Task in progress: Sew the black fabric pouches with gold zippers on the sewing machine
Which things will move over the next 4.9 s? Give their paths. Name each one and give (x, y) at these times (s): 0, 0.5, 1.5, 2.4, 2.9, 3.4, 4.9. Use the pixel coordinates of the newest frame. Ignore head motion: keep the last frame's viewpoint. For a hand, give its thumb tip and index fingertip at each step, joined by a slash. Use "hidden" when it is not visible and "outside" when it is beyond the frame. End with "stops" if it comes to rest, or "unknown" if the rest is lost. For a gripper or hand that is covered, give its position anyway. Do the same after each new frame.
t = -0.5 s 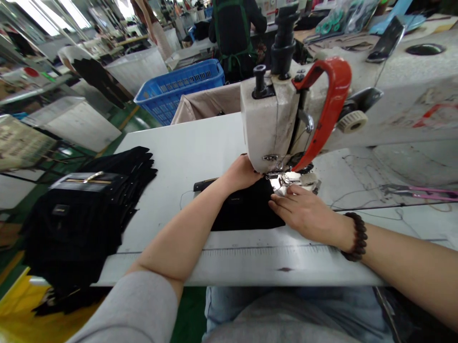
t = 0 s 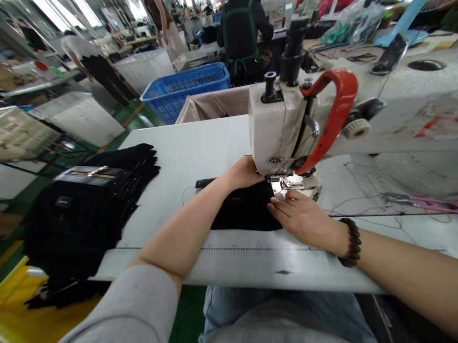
black fabric pouch with gold zipper: (243, 205) (243, 206) (241, 204) (243, 204) (233, 196) stops
left hand: (265, 174)/(271, 171) (267, 176)/(273, 172) (265, 175)/(274, 170) (267, 184)/(270, 168) (271, 224)/(276, 205) (273, 221)/(271, 216) (274, 227)/(269, 222)
right hand: (279, 210)/(270, 208) (278, 210)/(269, 208) (276, 208)/(268, 205) (276, 205)/(269, 206) (295, 190)/(288, 194) (309, 169)/(304, 174) (310, 169)/(304, 174)

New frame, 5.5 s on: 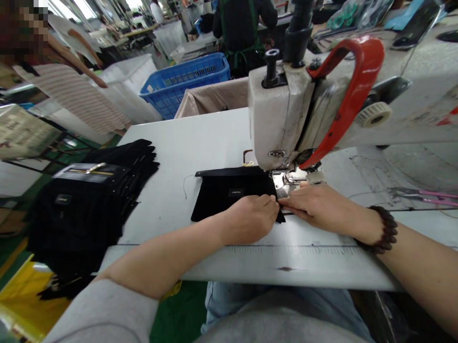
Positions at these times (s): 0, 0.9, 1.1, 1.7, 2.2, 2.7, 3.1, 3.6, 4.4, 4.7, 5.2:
black fabric pouch with gold zipper: (233, 192) (238, 193) (233, 191) (236, 190) (236, 192) (236, 189) (235, 179) (235, 165) (232, 159) (232, 158) (223, 173)
left hand: (273, 217)/(276, 209) (256, 181)/(251, 195) (266, 196)/(271, 194) (277, 218)/(279, 212) (275, 222)/(278, 215) (270, 224)/(276, 216) (265, 211)/(274, 204) (264, 194)/(270, 188) (262, 183)/(265, 181) (263, 182)/(266, 179) (263, 187)/(262, 186)
right hand: (284, 206)/(284, 212) (289, 194)/(291, 191) (284, 217)/(279, 210) (288, 222)/(291, 225) (295, 230)/(299, 232) (289, 228)/(284, 222) (287, 212)/(280, 209) (280, 200)/(275, 192) (288, 202)/(274, 188) (289, 202)/(274, 188) (284, 203)/(274, 189)

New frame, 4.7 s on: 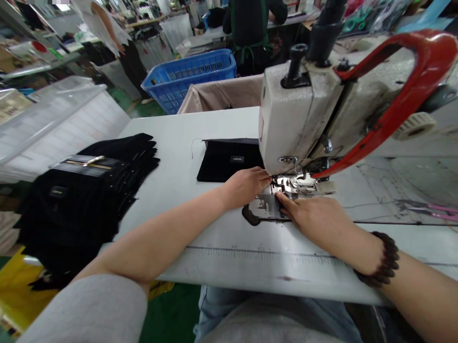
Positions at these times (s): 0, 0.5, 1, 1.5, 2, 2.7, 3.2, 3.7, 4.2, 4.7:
black fabric pouch with gold zipper: (235, 159) (225, 174) (238, 226) (246, 225) (258, 234) (258, 234) (259, 237) (253, 216) (250, 189) (248, 170)
left hand: (266, 185)/(269, 182) (266, 191)/(264, 190) (273, 200)/(266, 200) (283, 255)/(276, 220) (264, 291)/(282, 266) (276, 305)/(291, 286) (289, 323)/(295, 291) (273, 290)/(284, 270) (264, 239)/(275, 229) (260, 210)/(271, 202)
right hand: (292, 208)/(277, 192) (287, 208)/(277, 193) (285, 208)/(277, 194) (321, 227)/(319, 222) (318, 316)/(307, 308) (313, 316)/(301, 316) (316, 314)/(308, 313) (304, 294)/(288, 280) (289, 250)/(281, 235) (284, 213)/(279, 208)

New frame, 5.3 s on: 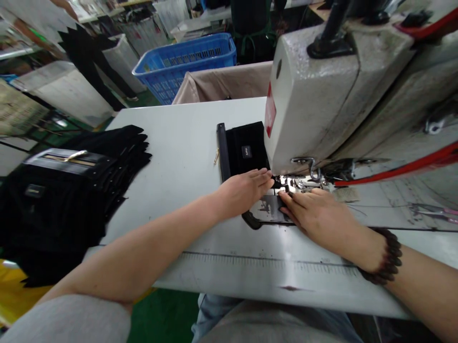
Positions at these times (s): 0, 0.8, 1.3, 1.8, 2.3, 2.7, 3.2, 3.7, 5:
black fabric pouch with gold zipper: (245, 153) (242, 150) (240, 152) (234, 206) (240, 215) (241, 215) (243, 216) (240, 218) (233, 176)
left hand: (261, 192)/(272, 183) (261, 185)/(272, 178) (260, 187)/(271, 179) (259, 219)/(265, 196) (277, 232)/(275, 209) (283, 226)/(281, 197) (286, 233)/(284, 203) (287, 257)/(287, 225) (268, 196)/(275, 187)
right hand: (284, 208)/(279, 192) (308, 186)/(304, 190) (335, 169)/(325, 180) (297, 207)/(289, 200) (294, 223)/(289, 215) (296, 223)/(283, 211) (310, 231)/(301, 233) (310, 249)/(303, 249) (294, 215)/(296, 206)

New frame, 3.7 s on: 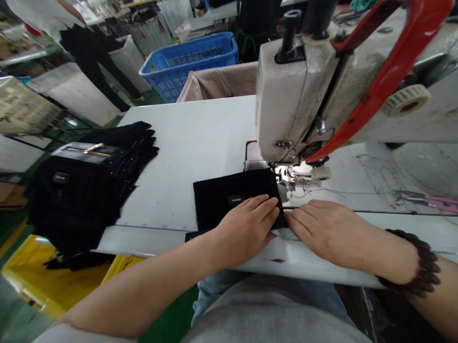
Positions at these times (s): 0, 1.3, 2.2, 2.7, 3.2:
black fabric pouch with gold zipper: (236, 202) (230, 165) (234, 169) (234, 161) (234, 158)
left hand: (277, 235)/(279, 209) (261, 182)/(269, 175) (262, 196)/(272, 189) (261, 186)/(270, 181) (263, 182)/(271, 178)
right hand: (296, 227)/(291, 228) (285, 199)/(288, 192) (288, 194)/(277, 190) (283, 186)/(275, 183) (284, 183)/(275, 182)

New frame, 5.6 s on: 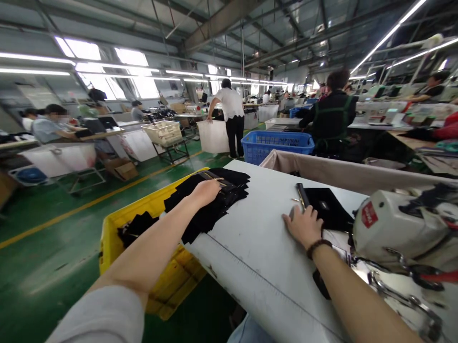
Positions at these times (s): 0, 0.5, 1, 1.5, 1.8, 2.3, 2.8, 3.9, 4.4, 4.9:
black fabric pouch with gold zipper: (322, 206) (293, 193) (270, 183) stops
black fabric pouch with gold zipper: hidden (262, 239) outside outside outside outside outside (317, 287) (321, 265) (328, 267)
right hand: (286, 213)/(294, 206) (295, 265)/(269, 241) outside outside outside outside outside (360, 321)/(341, 307) (363, 289)/(346, 282) (376, 306)/(357, 301)

